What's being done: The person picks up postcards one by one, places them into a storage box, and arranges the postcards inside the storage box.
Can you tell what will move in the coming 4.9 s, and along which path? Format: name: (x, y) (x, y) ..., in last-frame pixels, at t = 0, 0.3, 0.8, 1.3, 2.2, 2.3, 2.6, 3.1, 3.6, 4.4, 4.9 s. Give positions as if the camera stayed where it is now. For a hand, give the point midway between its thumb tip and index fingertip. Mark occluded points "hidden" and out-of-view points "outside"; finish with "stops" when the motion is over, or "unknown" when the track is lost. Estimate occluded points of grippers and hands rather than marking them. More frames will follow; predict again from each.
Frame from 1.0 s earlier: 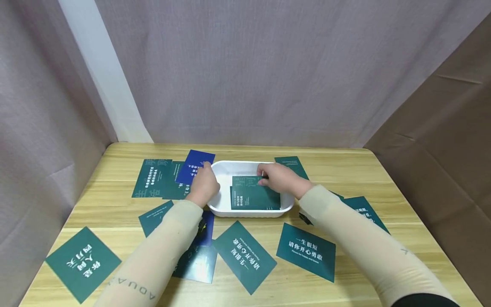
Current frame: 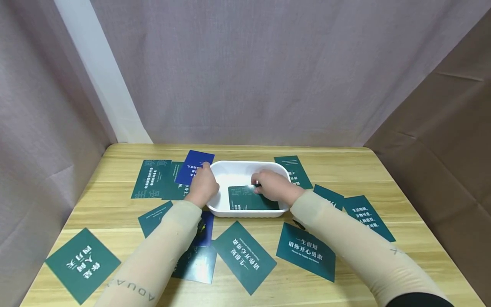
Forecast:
right hand: (261, 188) (261, 188) (262, 189) (263, 177) (310, 165) (309, 165) (305, 168) (305, 170) (303, 174) (306, 171) (311, 161)

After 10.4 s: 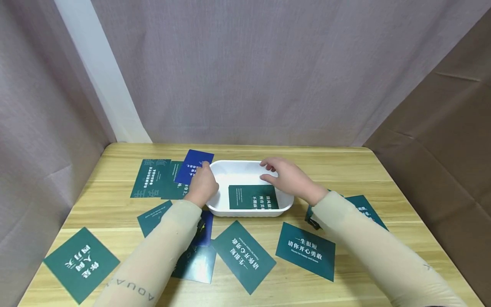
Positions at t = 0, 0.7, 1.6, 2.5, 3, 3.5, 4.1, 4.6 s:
green postcard with four lines of white text: (367, 213) (367, 213) (365, 220) (370, 211) (371, 205) (362, 185) (332, 163) hidden
right hand: (269, 172) (341, 182) (368, 212) (378, 204) (385, 192) (378, 171) (349, 150) unknown

